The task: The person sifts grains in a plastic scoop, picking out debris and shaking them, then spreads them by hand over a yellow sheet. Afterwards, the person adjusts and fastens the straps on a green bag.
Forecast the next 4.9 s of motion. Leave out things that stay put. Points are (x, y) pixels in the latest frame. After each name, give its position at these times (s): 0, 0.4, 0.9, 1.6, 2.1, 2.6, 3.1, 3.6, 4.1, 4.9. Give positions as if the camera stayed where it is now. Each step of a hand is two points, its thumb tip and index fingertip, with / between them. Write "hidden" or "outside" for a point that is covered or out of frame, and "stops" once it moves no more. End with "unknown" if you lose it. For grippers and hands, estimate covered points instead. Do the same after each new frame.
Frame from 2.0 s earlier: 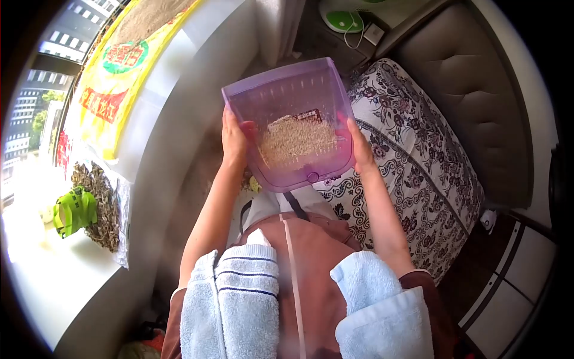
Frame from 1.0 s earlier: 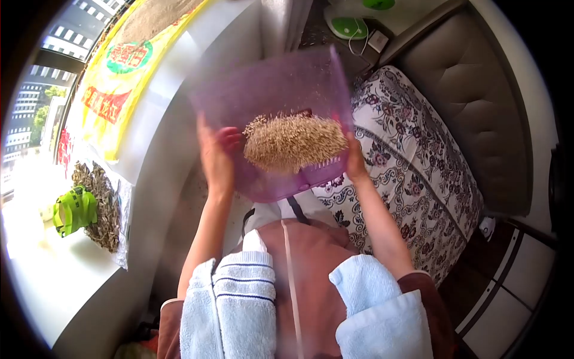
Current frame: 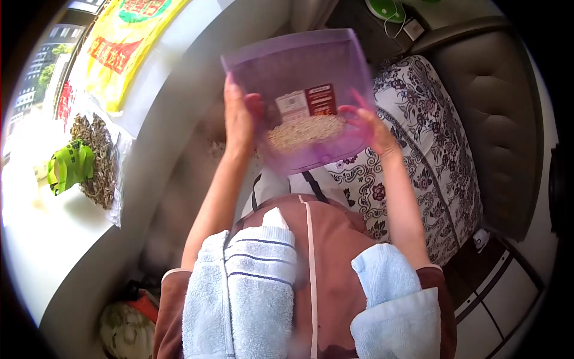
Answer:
translucent purple plastic scoop: (301, 101) (284, 104) (270, 108) (258, 114) (258, 117) (246, 124) (239, 130) (242, 131) (247, 129) (254, 122)
left hand: (232, 85)/(230, 75) (214, 99)/(220, 89) (204, 113)/(213, 102) (198, 129)/(205, 117) (199, 138)/(211, 127) (185, 150)/(189, 142) (252, 157)/(252, 145) (260, 155)/(262, 144) (239, 137)/(241, 133) (226, 126)/(229, 121)
right hand: (362, 108)/(348, 94) (337, 117)/(332, 93) (324, 111)/(320, 87) (309, 110)/(305, 87) (309, 106)/(306, 84) (292, 111)/(287, 85) (281, 119)/(274, 90) (286, 121)/(277, 93) (293, 118)/(286, 89) (306, 117)/(298, 90)

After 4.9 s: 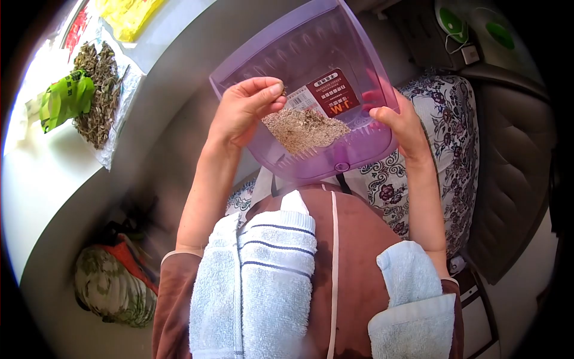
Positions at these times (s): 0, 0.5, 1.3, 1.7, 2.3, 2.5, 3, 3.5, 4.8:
translucent purple plastic scoop: (308, 92) (317, 95) (319, 92) (313, 94) (309, 86) (299, 87) (289, 88) (279, 101) (273, 100)
left hand: (275, 87)/(279, 82) (295, 103)/(299, 95) (298, 89)/(296, 85) (211, 73)/(234, 68) (233, 78)/(249, 68) (221, 84)/(236, 74) (213, 91)/(232, 80) (206, 100)/(226, 92) (209, 107)/(196, 97)
right hand: (375, 111)/(368, 75) (378, 112)/(374, 77) (383, 113)/(378, 79) (377, 111)/(372, 76) (381, 102)/(370, 68) (354, 116)/(359, 80) (344, 110)/(349, 74) (335, 116)/(340, 84) (329, 108)/(329, 78)

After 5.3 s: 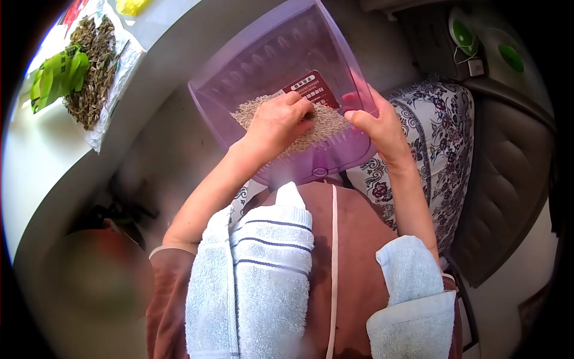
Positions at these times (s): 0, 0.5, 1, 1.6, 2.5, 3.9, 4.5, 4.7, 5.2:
translucent purple plastic scoop: (287, 93) (299, 87) (357, 86) (344, 72) hidden hidden hidden hidden hidden
left hand: (308, 123)/(310, 111) (304, 102)/(304, 99) (211, 62)/(226, 60) (231, 70)/(248, 62) outside unknown
right hand: (349, 113)/(347, 77) (361, 114)/(360, 78) (426, 127)/(423, 91) (414, 116)/(412, 79) unknown

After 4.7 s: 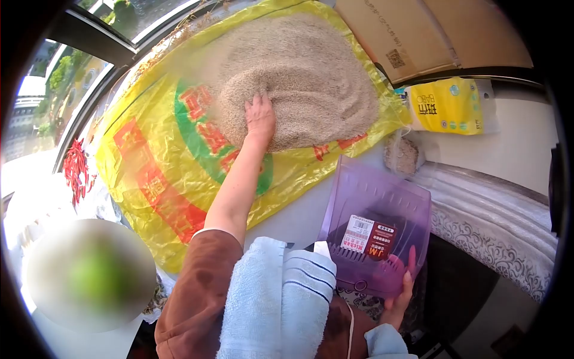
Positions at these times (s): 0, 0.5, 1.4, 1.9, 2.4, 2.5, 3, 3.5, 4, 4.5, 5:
translucent purple plastic scoop: (377, 230) (364, 237) (394, 207) (351, 203) (363, 206) (370, 208) (378, 205) (376, 202) (356, 192) (343, 186) (326, 188)
pile of beige grains: (294, 83) (270, 97) (261, 100) (246, 122) (253, 115) (259, 114) (265, 107) (260, 105) (237, 116) (220, 127) (223, 126)
left hand: (268, 105)/(264, 93) (204, 168)/(192, 156) (305, 124)/(300, 109) (198, 198)/(186, 188) (236, 166)/(224, 151) (292, 135)/(287, 115) (302, 61)/(302, 48) (222, 81)/(214, 72) (158, 142)/(152, 133) (234, 142)/(228, 128) (141, 144)/(137, 135)
right hand: (408, 273)/(412, 249) (400, 277)/(404, 251) (432, 240)/(428, 217) (401, 231)/(399, 209) (406, 244)/(410, 220) (409, 248)/(414, 224) (411, 243)/(415, 225) (414, 240)/(416, 219) (402, 230)/(403, 204) (392, 224)/(396, 198) (378, 223)/(384, 194)

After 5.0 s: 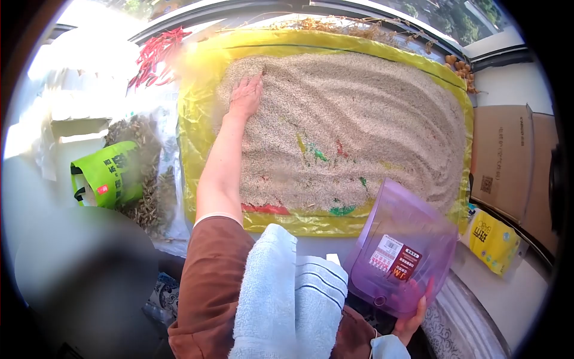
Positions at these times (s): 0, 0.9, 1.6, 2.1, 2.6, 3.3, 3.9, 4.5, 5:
translucent purple plastic scoop: (402, 250) (409, 254) (414, 265) (421, 264) (421, 272) (419, 283) (418, 292) (426, 277) (360, 288)
pile of beige grains: (336, 130) (336, 132) (351, 136) (364, 132) (376, 145) (365, 137) (351, 131) (328, 127) (328, 127)
left hand: (260, 87)/(260, 74) (317, 110)/(316, 86) (380, 181)/(387, 168) (382, 113)/(386, 89) (438, 130)/(441, 112) (391, 172)/(399, 155) (287, 165)/(288, 156) (270, 240)/(272, 230) (210, 242)/(209, 234)
right hand: (425, 297)/(432, 278) (429, 299)/(434, 281) (426, 308)/(430, 292) (431, 305)/(434, 292) (428, 313)/(430, 301) (422, 323)/(428, 308) (420, 326)/(428, 312) (439, 304)/(450, 281) (382, 327)/(386, 304)

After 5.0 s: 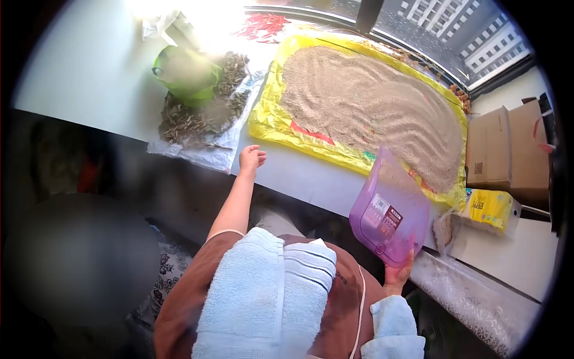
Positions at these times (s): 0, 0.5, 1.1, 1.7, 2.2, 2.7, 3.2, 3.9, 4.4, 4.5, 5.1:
translucent purple plastic scoop: (390, 208) (311, 179) (305, 218) (251, 211) (221, 139) (247, 138) (258, 141) (216, 106) stops
green bag with black straps: (187, 75) (187, 75) (187, 75) (187, 75) (187, 75) (187, 74) (191, 75) (192, 79) (192, 69) (189, 69) (201, 88)
left hand: (259, 152)/(261, 146) (210, 138)/(214, 140) (171, 191)/(171, 188) (161, 155)/(160, 140) (143, 79)/(141, 72) (158, 77)/(160, 76) (160, 60)/(157, 67) (168, 60)/(167, 68) (160, 48)/(163, 53) (161, 48)/(164, 52) (173, 69)/(174, 75)
right hand: (412, 251)/(410, 236) (317, 216)/(331, 203) (295, 267)/(309, 248) (236, 257)/(261, 246) (202, 159)/(225, 154) (238, 159)/(247, 156) (258, 166)/(264, 170) (196, 68)/(204, 77) (199, 54)/(202, 64) (192, 54)/(197, 64) (209, 74)/(217, 83)

